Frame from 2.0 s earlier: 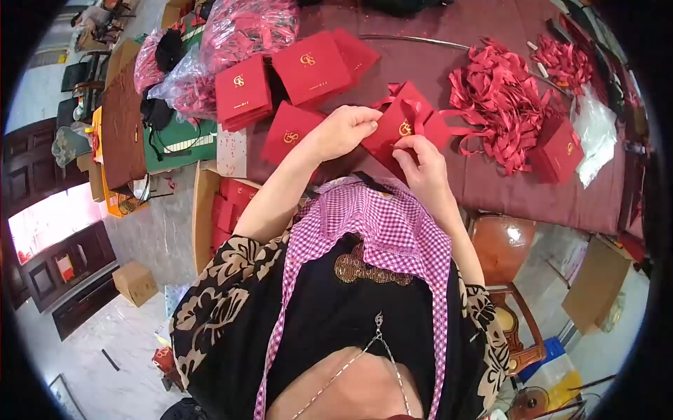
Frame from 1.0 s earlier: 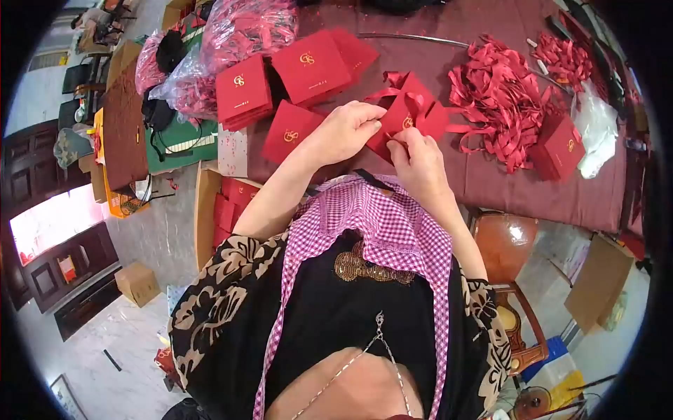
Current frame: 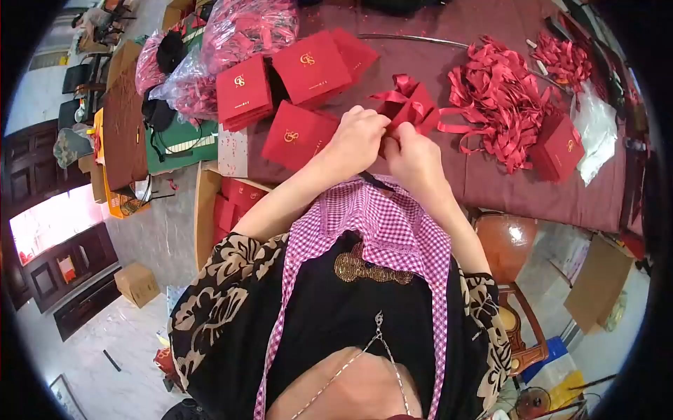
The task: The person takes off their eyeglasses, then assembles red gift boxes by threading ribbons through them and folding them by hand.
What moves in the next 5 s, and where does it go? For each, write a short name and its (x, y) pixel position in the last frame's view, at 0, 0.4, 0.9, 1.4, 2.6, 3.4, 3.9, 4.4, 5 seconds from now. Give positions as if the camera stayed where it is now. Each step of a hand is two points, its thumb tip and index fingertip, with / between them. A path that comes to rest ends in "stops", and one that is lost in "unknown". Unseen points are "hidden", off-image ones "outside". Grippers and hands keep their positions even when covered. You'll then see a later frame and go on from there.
left hand: (378, 133)/(387, 125) (373, 129)/(381, 110) (371, 127)/(380, 112) (371, 127)/(381, 114) (378, 130)/(385, 118) (385, 133)/(390, 125) (382, 132)/(388, 123) (379, 125)/(386, 114) (385, 132)/(389, 122)

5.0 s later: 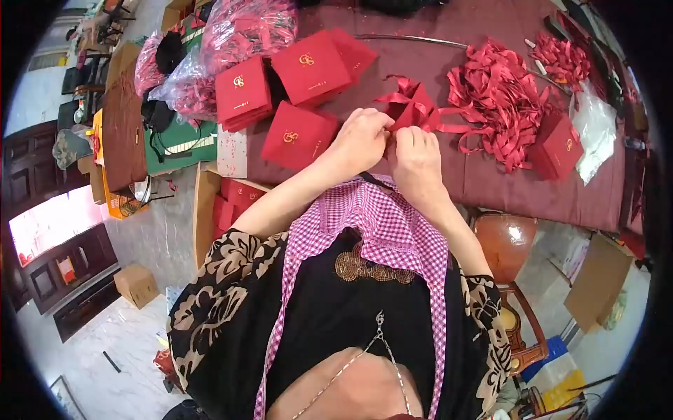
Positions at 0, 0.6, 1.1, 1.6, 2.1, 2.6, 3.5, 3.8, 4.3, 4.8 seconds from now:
red paper gift bag with gold logo: (410, 115) (402, 124) (403, 127) (393, 155) (401, 157) (401, 154) (396, 150) (402, 152) (381, 124) (447, 34)
red satin ribbon: (421, 111) (399, 101) (399, 106) (401, 119) (382, 123) (407, 132) (406, 136) (408, 143) (370, 92) (463, 7)
left hand: (384, 132)/(389, 122) (387, 140)/(395, 132) (386, 149)/(389, 145) (384, 152)/(388, 149) (342, 86)/(345, 80) (384, 150)/(396, 149) (382, 149)/(391, 150) (383, 153)/(390, 154) (357, 115)/(372, 116) (359, 126)/(369, 132)
right hand: (397, 142)/(399, 138) (401, 144)/(402, 142) (399, 153)/(404, 146) (415, 157)/(406, 152) (425, 153)/(420, 150) (433, 114)/(432, 105) (427, 138)/(431, 130) (426, 122)/(431, 130) (442, 133)/(428, 120) (436, 59)/(447, 41)

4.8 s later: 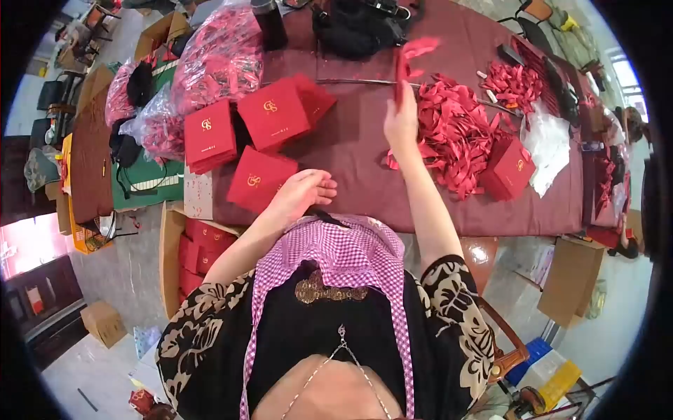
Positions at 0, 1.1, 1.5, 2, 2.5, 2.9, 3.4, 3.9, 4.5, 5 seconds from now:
red paper gift bag with gold logo: (401, 79) (376, 107) stops
red paper gift bag with gold logo: (260, 181) (260, 181) (260, 181) (259, 188) (262, 188) (271, 177) (277, 183) (283, 173) (294, 183) (304, 181)
red satin ribbon: (417, 50) (367, 79) stops
red satin ribbon: hidden hidden hidden (388, 172) (369, 170) (383, 162) (362, 161) (372, 140) (296, 169) (304, 164)
left hand: (318, 172)/(327, 176) (279, 168)/(283, 167) (230, 177)/(222, 174) (254, 173)/(238, 169) (256, 172)/(241, 169) (250, 165)/(245, 163) (255, 172)/(251, 164) (259, 171)/(256, 154) (279, 174)/(277, 156) (291, 177)/(290, 158)
right hand: (389, 104)/(400, 86) (426, 171)/(428, 162) (392, 190)/(398, 173) (382, 179)/(385, 173) (383, 179)/(380, 168) (407, 170)/(409, 155) (364, 162)/(363, 155) (369, 145)/(369, 137) (302, 175)/(300, 169) (308, 169)/(311, 166)

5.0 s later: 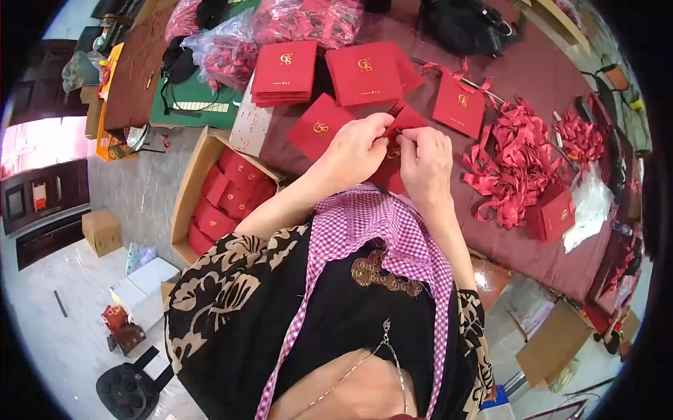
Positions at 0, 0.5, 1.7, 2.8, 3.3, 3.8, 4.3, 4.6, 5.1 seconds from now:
red paper gift bag with gold logo: (397, 149) (403, 149) (407, 173) (407, 135) (403, 141) (423, 142) (424, 136) (403, 168) (413, 158)
red satin ribbon: (401, 132) hidden hidden (409, 117) (408, 121) (435, 124) (431, 118) (422, 129) (435, 123)
left hand: (384, 140)/(389, 121) (392, 161)/(402, 139) (396, 163)/(402, 158) (377, 129)/(372, 126) (376, 131)/(372, 128) (385, 128)/(390, 132) (387, 133)/(389, 126) (394, 145)/(394, 139) (381, 142)/(383, 139)
right hand: (402, 139)/(408, 137) (407, 149)/(413, 148) (423, 169)/(421, 163) (437, 143)/(447, 136) (439, 168)/(437, 160) (446, 170)/(445, 162) (418, 166)/(424, 160) (415, 156)/(416, 150) (435, 148)/(439, 145)

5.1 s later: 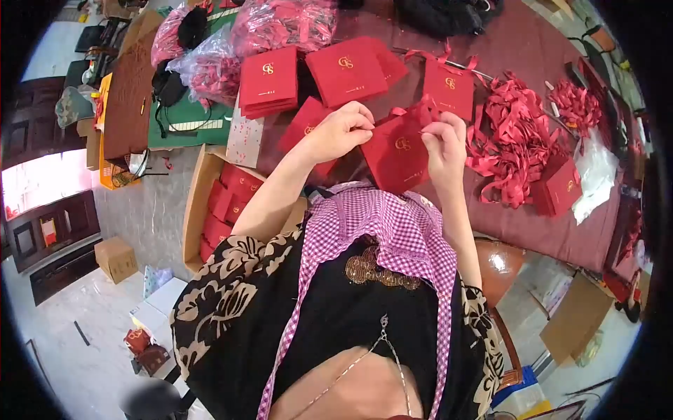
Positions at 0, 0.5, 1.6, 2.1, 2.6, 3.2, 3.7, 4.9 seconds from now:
red paper gift bag with gold logo: (402, 149) (400, 152) (404, 153) (405, 145) (406, 139) (406, 139) (396, 156) (415, 126)
red satin ribbon: (420, 110) (417, 114) (416, 122) (414, 123) (410, 124) (414, 121) (425, 113) (417, 110)
left hand: (368, 137)/(370, 134) (371, 136)/(373, 133) (379, 141)/(380, 136) (384, 146)/(385, 138) (381, 150)/(382, 144) (373, 144)/(376, 138) (369, 142)/(373, 134) (372, 131)/(377, 118)
right hand: (424, 135)/(427, 131) (405, 160)/(409, 156) (401, 147)/(406, 143) (396, 149)/(403, 147) (393, 150)/(398, 150) (391, 152)/(399, 151) (405, 144)/(407, 138) (402, 142)/(406, 137)

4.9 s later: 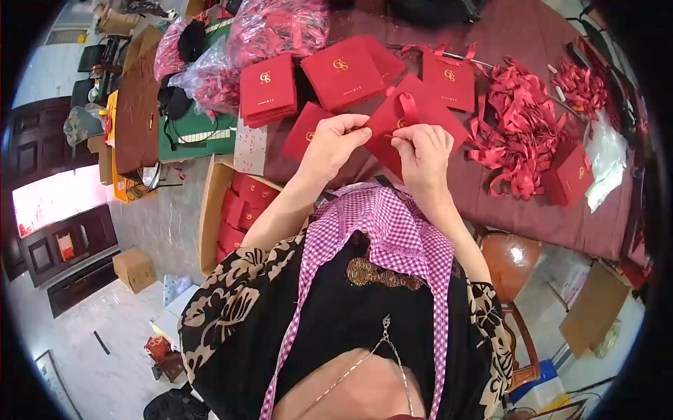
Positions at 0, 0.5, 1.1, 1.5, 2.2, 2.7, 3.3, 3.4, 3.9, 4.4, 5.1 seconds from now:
red paper gift bag with gold logo: (410, 124) (415, 122) (412, 122) (406, 136) (405, 152) (411, 156) (404, 159) (404, 160) (405, 161) (402, 165) (415, 129)
red satin ribbon: (409, 107) (412, 105) (411, 108) (408, 110) (418, 123) (409, 138) (406, 134) (406, 133) (404, 133) (412, 127) (423, 118)
left hand: (367, 133)/(372, 119) (373, 135)/(376, 124) (379, 141)/(384, 127) (382, 144)/(385, 130) (390, 157)/(396, 149) (397, 174)/(396, 168) (393, 167)/(394, 163) (394, 166)/(394, 164) (395, 165)/(397, 161) (396, 154)/(398, 154) (389, 127)/(388, 119)
right hand: (397, 142)/(400, 137) (394, 137)/(398, 132) (393, 138)/(397, 135) (396, 146)/(400, 136) (410, 138)/(412, 137) (412, 159)/(411, 155) (412, 155)/(410, 151) (412, 153)/(410, 149) (413, 150)/(407, 140) (415, 138)/(412, 121) (413, 148)/(419, 133)

